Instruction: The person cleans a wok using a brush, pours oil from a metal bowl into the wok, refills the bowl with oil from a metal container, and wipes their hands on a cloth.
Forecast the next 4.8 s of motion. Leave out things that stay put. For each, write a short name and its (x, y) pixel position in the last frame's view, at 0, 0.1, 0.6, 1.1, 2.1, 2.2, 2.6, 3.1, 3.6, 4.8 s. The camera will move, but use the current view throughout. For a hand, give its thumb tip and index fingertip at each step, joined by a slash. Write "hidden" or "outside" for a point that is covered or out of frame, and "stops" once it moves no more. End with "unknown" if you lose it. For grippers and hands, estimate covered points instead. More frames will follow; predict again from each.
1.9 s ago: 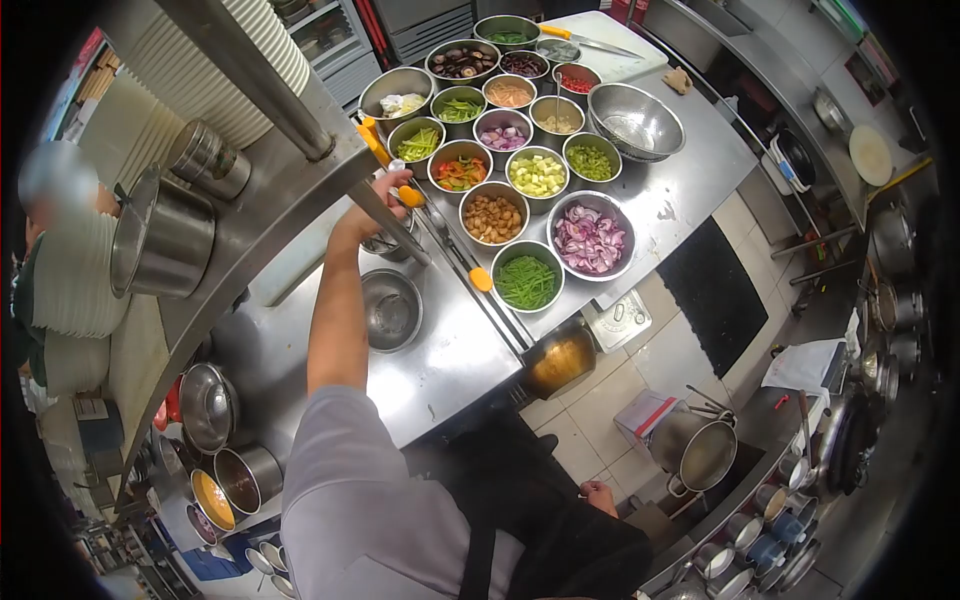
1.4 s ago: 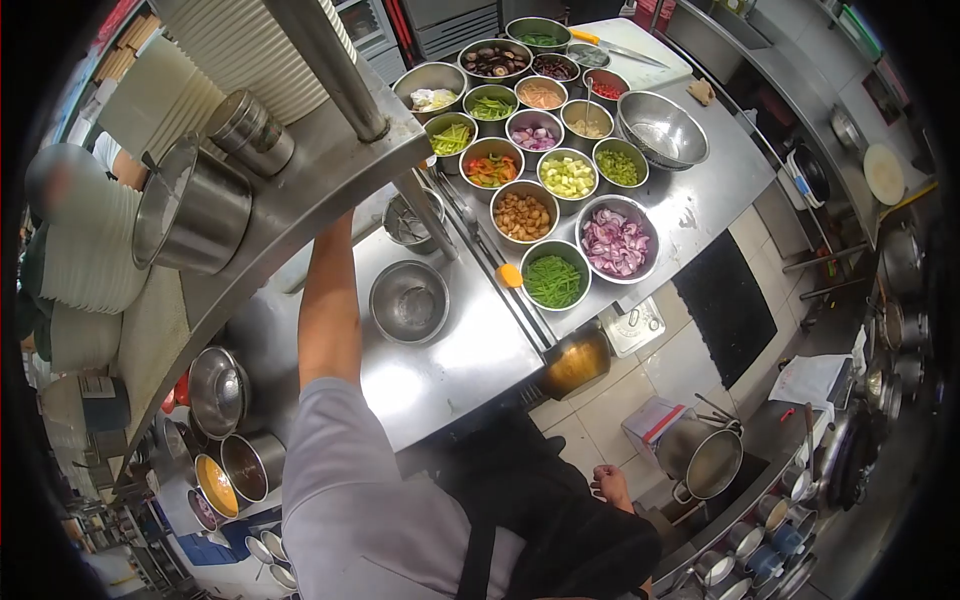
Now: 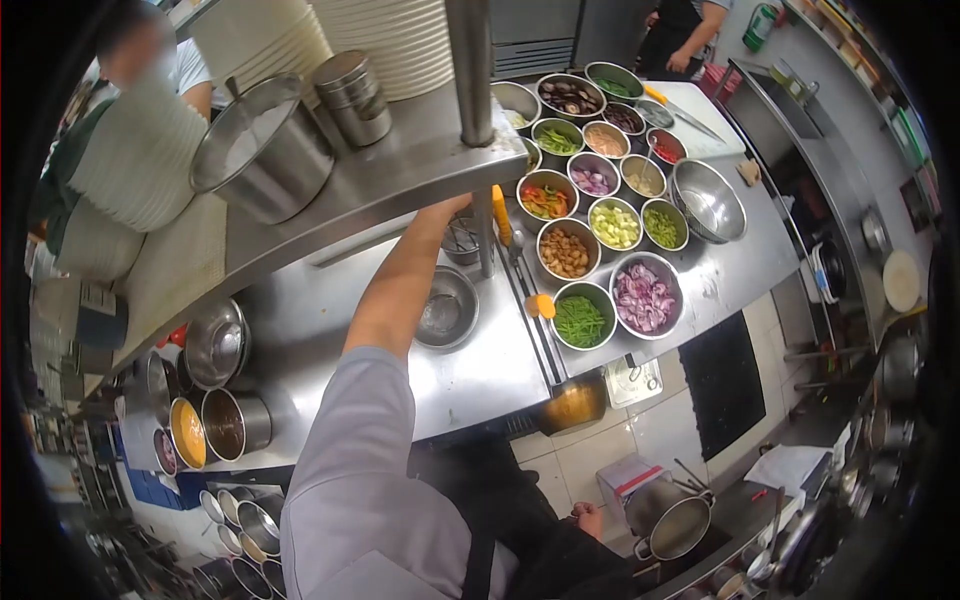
steel cleaver: hidden hidden hidden hidden (315, 479) (399, 552) (585, 528) (650, 505) (634, 474) (647, 467)
left hand: (491, 196)/(480, 175) (491, 193)/(480, 171) (485, 183)/(482, 164) (436, 165)/(423, 148) (281, 503)/(251, 483) (346, 591)/(312, 571) (646, 592)/(669, 596) (609, 516)/(622, 507) (654, 405)/(652, 399) (619, 427)/(620, 423)
right hand: (576, 504)/(575, 505) (574, 508)/(573, 509) (571, 516)/(571, 516) (575, 505)/(573, 506) (537, 514)/(536, 490) (538, 575)/(528, 546) (701, 567)/(664, 561) (640, 514)/(638, 516) (626, 489)/(623, 490) (640, 483)/(637, 483)

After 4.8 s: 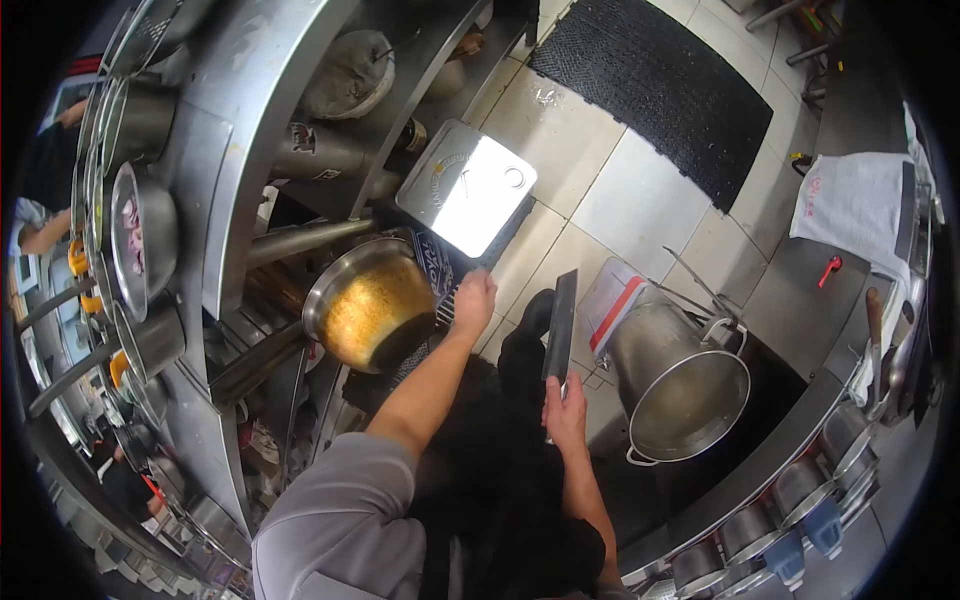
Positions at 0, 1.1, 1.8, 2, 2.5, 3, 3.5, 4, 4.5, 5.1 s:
steel cleaver: (559, 339) (519, 231) (518, 217) (531, 214) (559, 189) (555, 202) (555, 317) outside (434, 248) (438, 245)
left hand: (491, 286)/(487, 278) (366, 424)/(362, 422) (344, 420)/(343, 422) (337, 417)/(340, 420) (363, 414)/(363, 414) (399, 392)/(396, 394) (390, 431)/(387, 427) (387, 442)/(386, 438) (393, 441)/(392, 437) (403, 430)/(401, 426)
right hand: (551, 380)/(554, 376) (523, 248)/(537, 251) (521, 237)/(538, 239) (537, 230)/(556, 233) (578, 193)/(597, 188) (566, 219)/(568, 231) (530, 331)/(524, 334) outside/(790, 474) (439, 290)/(446, 294) (443, 290)/(452, 299)

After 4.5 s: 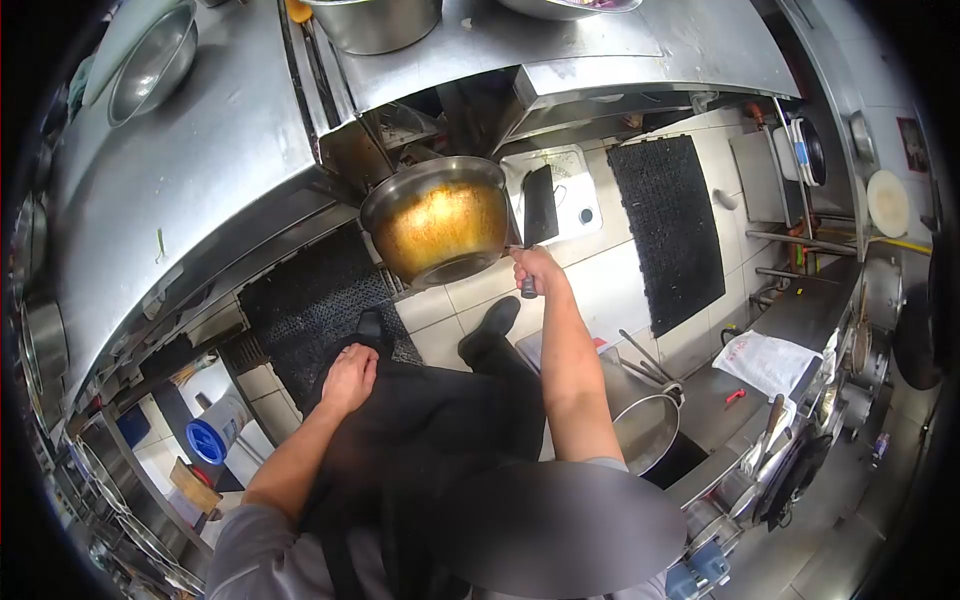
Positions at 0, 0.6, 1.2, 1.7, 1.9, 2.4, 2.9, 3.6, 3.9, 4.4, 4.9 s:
steel cleaver: (537, 217) (536, 218) (757, 296) (526, 202) (575, 214) (661, 439) (267, 247) (235, 34) (223, 33) (193, 35) (142, 42)
left hand: (373, 364)/(373, 359) (391, 357)/(392, 352) (389, 368)/(390, 362) (381, 357)/(381, 352) (373, 354)/(372, 350) (236, 363)/(238, 353) (115, 350)/(131, 316) (50, 210)/(63, 190) unknown
right hand: (510, 250)/(514, 257) (510, 253)/(514, 264) (685, 226)/(662, 232) (512, 233)/(514, 247) (550, 255)/(557, 257) (625, 533)/(645, 523) (324, 428)/(424, 379) (219, 40)/outside unknown

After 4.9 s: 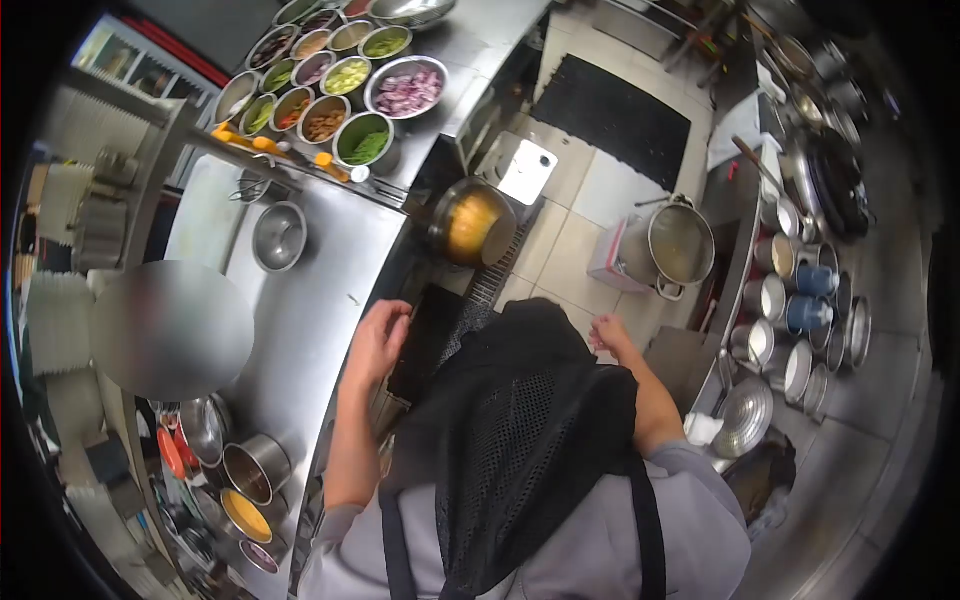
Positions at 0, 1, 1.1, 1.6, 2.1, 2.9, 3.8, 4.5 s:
left hand: (406, 318)/(406, 310) (529, 32)/(523, 12) (528, 31)/(521, 12) (515, 38)/(492, 12) (522, 39)/(501, 13) (524, 39)/(508, 13) (536, 22)/(527, 3) (630, 183)/(630, 168)
right hand: (592, 325)/(590, 327) (584, 135)/(583, 139) (580, 137)/(580, 140) (563, 141)/(570, 138) (563, 141)/(565, 139) (571, 82)/(573, 82) (600, 156)/(600, 157) (623, 313)/(621, 311)

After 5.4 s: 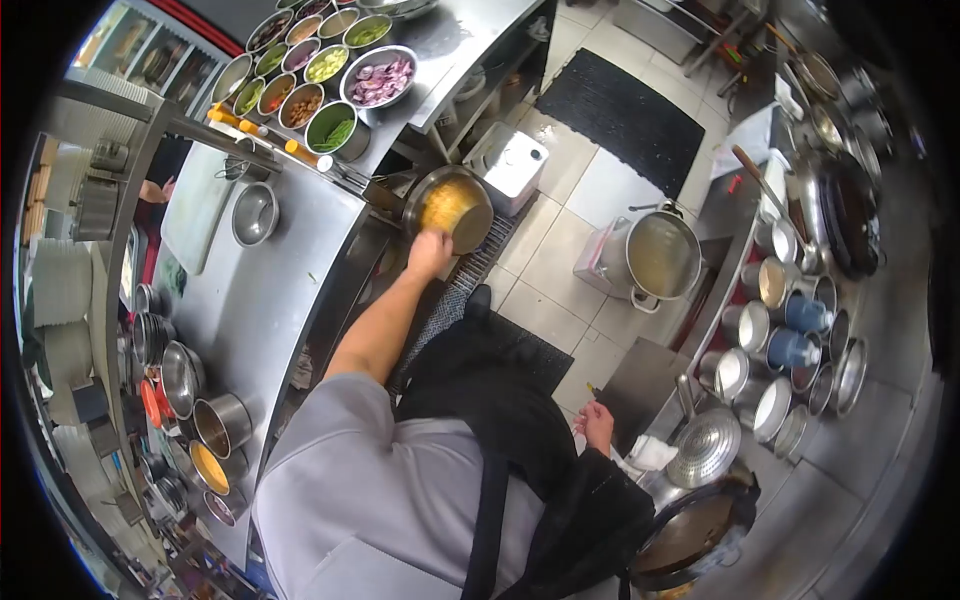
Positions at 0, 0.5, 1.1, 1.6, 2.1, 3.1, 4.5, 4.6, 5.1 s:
large metal bowl with oil-stained outside: (449, 210) (444, 215) (464, 222) (494, 236) (554, 328) (498, 398) outside outside outside
long steel ladle with wooden handle: (555, 575) (555, 575) (555, 575) (555, 575) (555, 575) hidden (559, 583) (560, 582) (565, 595)
left hand: (450, 240)/(446, 236) (428, 186)/(422, 186) (459, 202)/(452, 201) (493, 243)/(483, 234) (556, 349)/(549, 334) (472, 410)/(472, 405) outside outside outside
right hand: (587, 406)/(586, 403) (552, 444)/(553, 447) (545, 436)/(544, 437) (578, 434)/(581, 430) (521, 512)/(527, 509) (530, 486)/(538, 478) (509, 571)/(514, 584) (512, 572)/(518, 582) (526, 586)/(532, 591)

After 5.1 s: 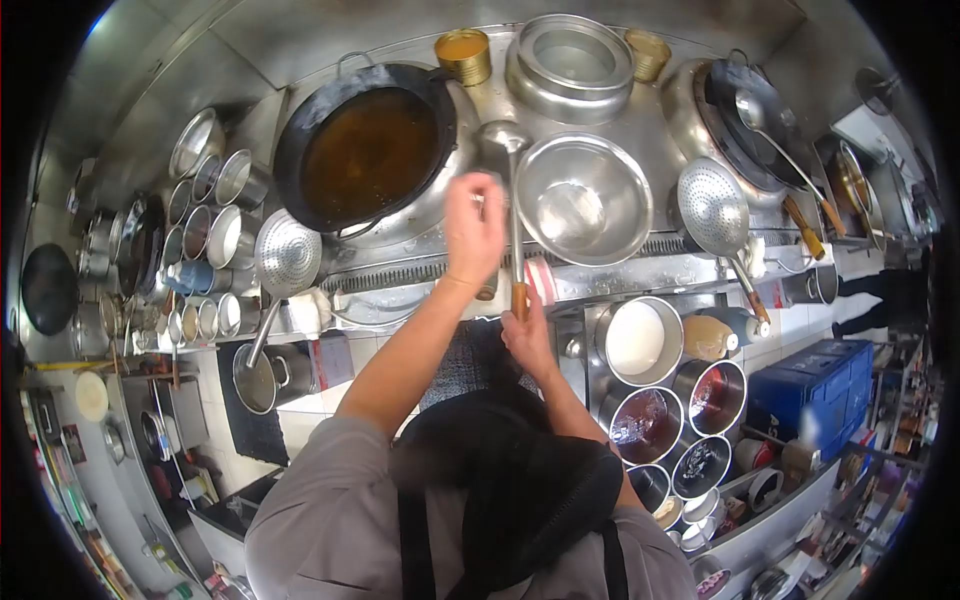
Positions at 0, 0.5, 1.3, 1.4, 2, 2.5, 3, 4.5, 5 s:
large metal bowl with oil-stained outside: (582, 201) (582, 201) (580, 205) (581, 203) (511, 198) (501, 199) (501, 199) hidden hidden
long steel ladle with wooden handle: (514, 217) (533, 189) (681, 233) (679, 234) (598, 228) (555, 268) (505, 381) hidden hidden
bamboo wok brush: (490, 240) (491, 238) (461, 268) (461, 268) (461, 268) (461, 268) (461, 268) hidden hidden
left hand: (506, 197)/(498, 185) (500, 272)/(476, 237) (537, 233)/(510, 218) (552, 226)/(527, 218) (476, 235)/(462, 227) (423, 275)/(401, 266) (373, 469)/(369, 473) outside (345, 597)/outside
right hand: (507, 314)/(522, 285) (538, 305)/(545, 273) (632, 321)/(656, 299) (632, 320)/(655, 300) (568, 311)/(589, 290) (523, 332)/(543, 312) (493, 285)/(501, 261) (367, 524)/(367, 520) (310, 506)/(309, 500)

